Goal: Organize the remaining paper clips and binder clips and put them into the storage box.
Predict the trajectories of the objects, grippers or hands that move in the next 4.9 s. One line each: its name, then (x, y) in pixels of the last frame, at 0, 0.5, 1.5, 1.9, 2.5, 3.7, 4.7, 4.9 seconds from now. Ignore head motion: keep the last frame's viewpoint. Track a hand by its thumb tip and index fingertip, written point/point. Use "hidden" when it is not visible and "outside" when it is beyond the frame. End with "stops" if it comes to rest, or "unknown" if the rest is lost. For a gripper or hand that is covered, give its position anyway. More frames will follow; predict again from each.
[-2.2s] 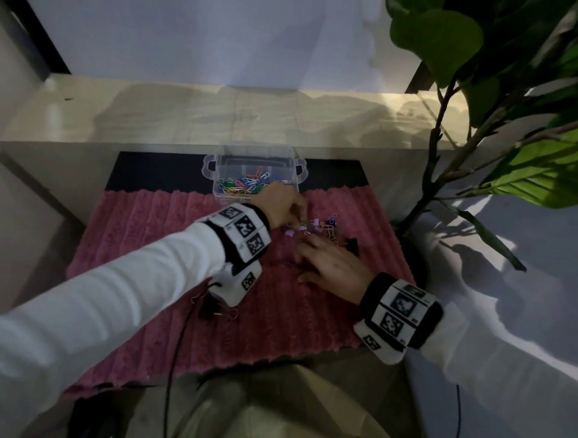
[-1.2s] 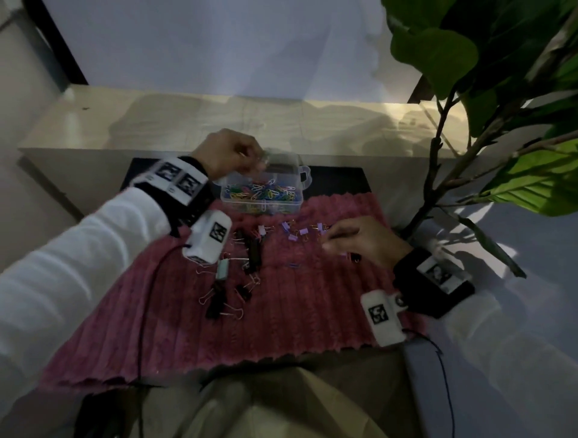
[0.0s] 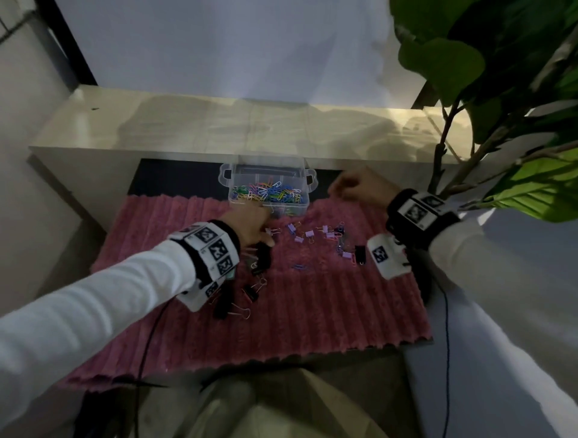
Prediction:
blue paper clip: (298, 266) (298, 266) (298, 266) (298, 266) (298, 266) (298, 266) (278, 219) (276, 228)
left hand: (274, 246)/(260, 224) (264, 244)/(264, 231) (258, 234)/(261, 228) (261, 221)/(262, 213) (254, 223)/(257, 220) (272, 210)/(274, 205) (233, 228)/(236, 223) (233, 218)/(236, 213)
right hand: (344, 194)/(333, 193) (274, 236)/(271, 224) (299, 227)/(298, 229) (300, 227)/(294, 223) (323, 240)/(321, 240) (320, 253)/(320, 251) (274, 233)/(268, 231) (272, 247)/(271, 238)

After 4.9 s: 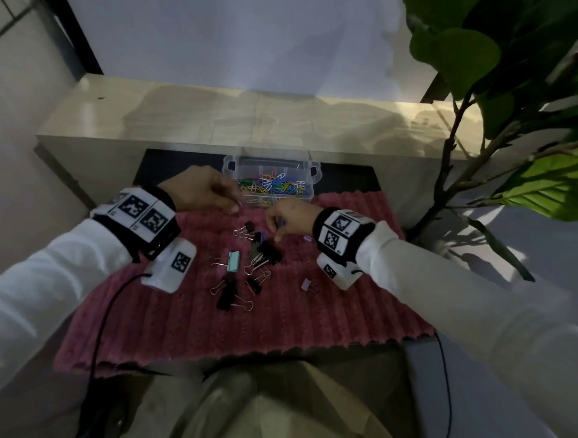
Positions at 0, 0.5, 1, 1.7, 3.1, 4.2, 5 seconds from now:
left hand: (238, 210)/(241, 205) (256, 150)/(257, 147) (242, 169)/(253, 166) (256, 260)/(253, 254) (264, 240)/(265, 223) (259, 290)/(258, 283) (329, 229)/(342, 227)
right hand: (276, 240)/(275, 231) (295, 196)/(296, 192) (290, 169)/(282, 170) (261, 241)/(262, 229) (270, 231)/(264, 217) (349, 252)/(357, 249) (362, 205)/(358, 211)

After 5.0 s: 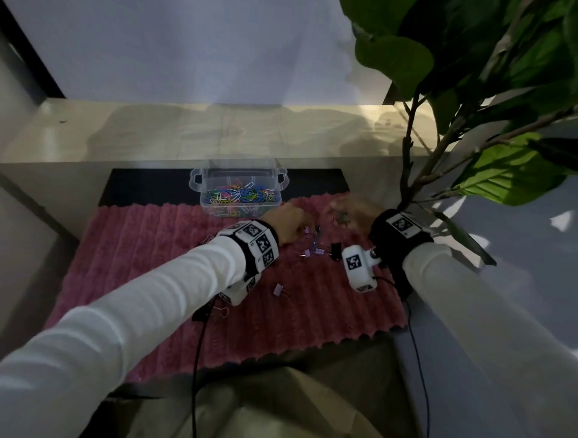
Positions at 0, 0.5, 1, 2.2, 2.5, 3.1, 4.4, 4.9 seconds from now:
mint green binder clip: (204, 274) (204, 274) (204, 274) (204, 274) (204, 274) (204, 274) (204, 273) (207, 213)
black binder clip: (202, 312) (202, 312) (202, 312) (202, 312) (202, 312) (202, 312) (200, 297) (163, 243)
black binder clip: (336, 251) (336, 251) (336, 251) (336, 251) (336, 251) (336, 251) (336, 248) (309, 245)
pink paper clip: hidden hidden hidden (260, 187) (201, 170) hidden hidden hidden
left hand: (298, 233)/(311, 230) (279, 232)/(285, 236) (299, 237)/(301, 237) (258, 192)/(260, 188) (200, 171)/(199, 170) (235, 183)/(231, 181) (215, 292)/(219, 270) (176, 236)/(198, 221)
right hand: (329, 206)/(325, 213) (307, 227)/(318, 221) (320, 220)/(325, 217) (315, 246)/(309, 240) (313, 236)/(313, 234) (258, 175)/(262, 174) (329, 264)/(329, 248) (304, 264)/(303, 250)

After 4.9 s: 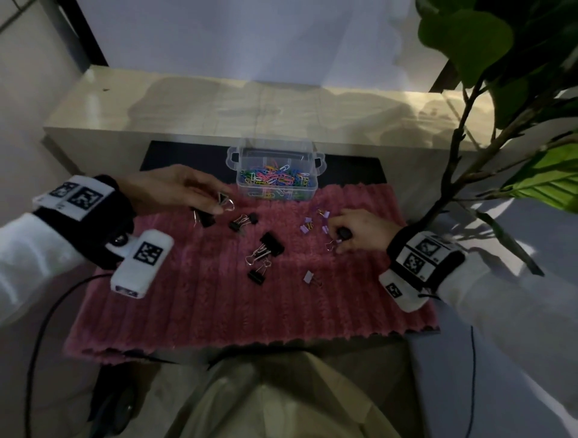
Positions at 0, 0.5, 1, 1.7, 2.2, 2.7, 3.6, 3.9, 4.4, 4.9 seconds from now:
mint green binder clip: (244, 192) (251, 132) (268, 136) (266, 154) stops
large black binder clip: (271, 244) (271, 244) (271, 244) (271, 244) (271, 244) (271, 244) (266, 244) (262, 223) (199, 221) (202, 208)
black binder clip: (206, 218) (239, 149) (252, 144) (251, 150) stops
black binder clip: (343, 234) (344, 211) (316, 136) (298, 146) (285, 152) (285, 152) (285, 152) (285, 152) (285, 152) hidden
bunch of small purple binder clips: (306, 226) (306, 226) (306, 226) (306, 226) (306, 226) (306, 226) (316, 212) (319, 208) (316, 142) (296, 147)
left hand: (221, 212)/(238, 199) (253, 142)/(250, 138) (269, 142)/(266, 133) (244, 113)/(256, 113) (248, 230)/(242, 181) (258, 254)/(262, 215) (272, 257)/(266, 222) (272, 235)/(268, 223) (240, 206)/(235, 211) (242, 187)/(250, 208)
right hand: (335, 253)/(336, 239) (331, 201)/(333, 204) (310, 131)/(300, 131) (293, 141)/(289, 143) (312, 143)/(307, 144) (345, 234)/(343, 214) (300, 229)/(303, 209) (320, 209)/(315, 209) (310, 128)/(309, 134) (285, 133)/(280, 132)

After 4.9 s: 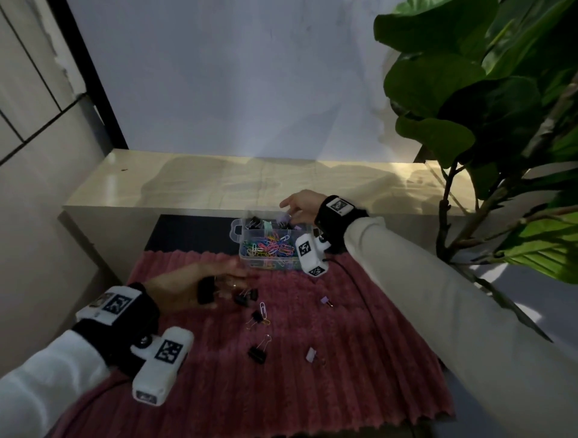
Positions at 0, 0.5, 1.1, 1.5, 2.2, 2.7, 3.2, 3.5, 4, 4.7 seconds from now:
large black binder clip: (206, 290) (223, 287) (240, 284) (205, 271) hidden hidden (178, 286) (168, 277) hidden hidden
small black binder clip: (241, 299) (241, 299) (241, 299) (241, 299) (241, 299) (241, 299) (241, 299) (241, 299) (216, 304) hidden
bunch of small purple binder clips: (295, 222) (279, 225) stops
left hand: (245, 270)/(252, 285) (258, 323)/(261, 281) (245, 293)/(250, 288) (218, 283)/(221, 275) (246, 297)/(243, 288) (235, 275)/(240, 282) (209, 269)/(217, 273) (191, 262)/(200, 269) (218, 287)/(217, 273) (238, 274)/(236, 279)
right hand: (285, 207)/(280, 206) (315, 277)/(307, 280) (259, 320)/(265, 310) (282, 251)/(287, 258) (246, 308)/(248, 285) (237, 274)/(237, 268) (293, 233)/(293, 232) (313, 244)/(309, 247) (317, 308)/(320, 295) (316, 276)/(316, 275)

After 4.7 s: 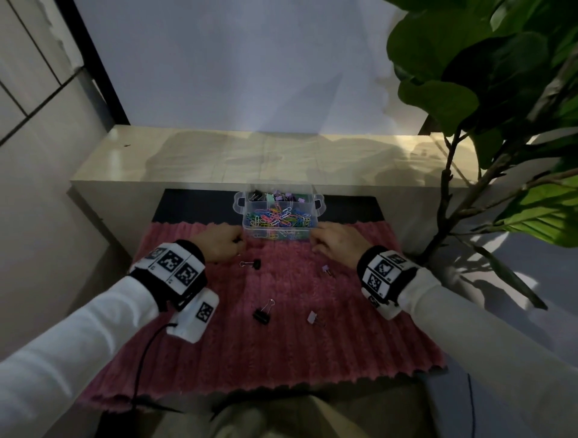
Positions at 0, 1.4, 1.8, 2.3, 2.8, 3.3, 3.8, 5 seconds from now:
large black binder clip: hidden (214, 260) (209, 247) (196, 249) (220, 229) (242, 212) (261, 196) (261, 196)
medium black binder clip: (262, 315) (262, 315) (262, 315) (262, 315) (262, 315) (262, 315) (262, 315) (254, 186)
small black binder clip: (256, 264) hidden (232, 240) (213, 242) hidden hidden hidden hidden
left hand: (242, 242)/(240, 247) (248, 250)/(246, 247) (240, 226)/(247, 233) (224, 230)/(220, 241) (286, 188)/(276, 195) (291, 163)/(282, 191) (249, 190)/(254, 190) (259, 183)/(255, 179)
right hand: (318, 245)/(318, 244) (307, 260)/(309, 251) (313, 247)/(311, 243) (314, 240)/(312, 236) (327, 269)/(324, 269) (324, 253)/(324, 257) (312, 326)/(302, 315) (299, 184)/(297, 185)

